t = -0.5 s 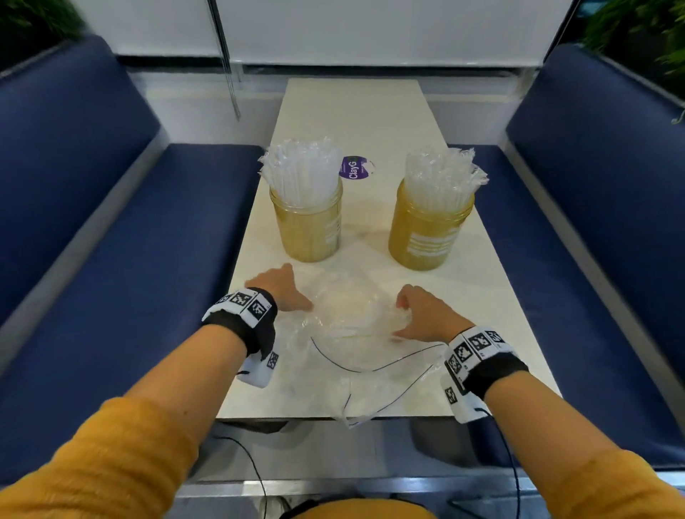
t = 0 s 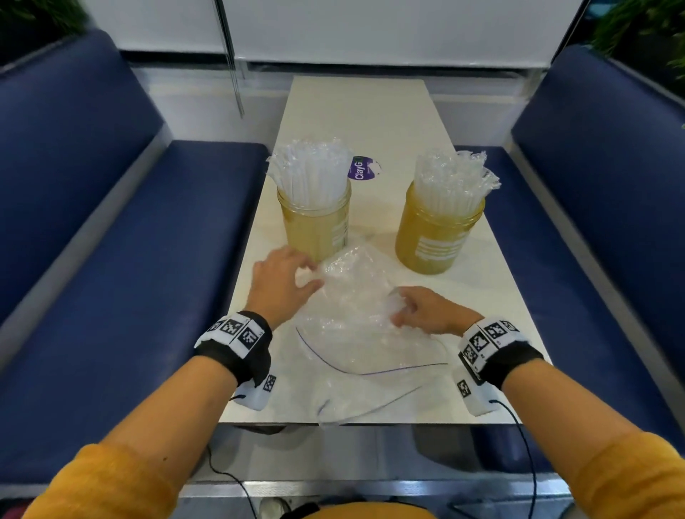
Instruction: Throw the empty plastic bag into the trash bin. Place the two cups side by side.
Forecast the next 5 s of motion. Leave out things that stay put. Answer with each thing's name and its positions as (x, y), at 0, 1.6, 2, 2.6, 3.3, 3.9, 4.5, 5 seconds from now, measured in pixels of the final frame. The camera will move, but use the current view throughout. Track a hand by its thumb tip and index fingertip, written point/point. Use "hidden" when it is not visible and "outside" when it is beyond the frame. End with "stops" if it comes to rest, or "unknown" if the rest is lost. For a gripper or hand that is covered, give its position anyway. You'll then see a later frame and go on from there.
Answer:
clear plastic bag: (362, 330) (360, 307) (346, 287) hidden hidden (225, 362) hidden hidden
pale yellow cup of straws: (315, 214) (315, 214) (315, 214) (315, 214) (315, 214) (315, 214) (315, 214) (354, 223)
amber cup of wrapped straws: (439, 225) (439, 225) (439, 225) (439, 225) (439, 225) (439, 225) (439, 225) (408, 225)
left hand: (324, 278)/(314, 268) (320, 278)/(322, 260) (309, 246)/(314, 225) unknown
right hand: (392, 319)/(386, 307) (443, 243)/(425, 232) (381, 297)/(383, 287) unknown

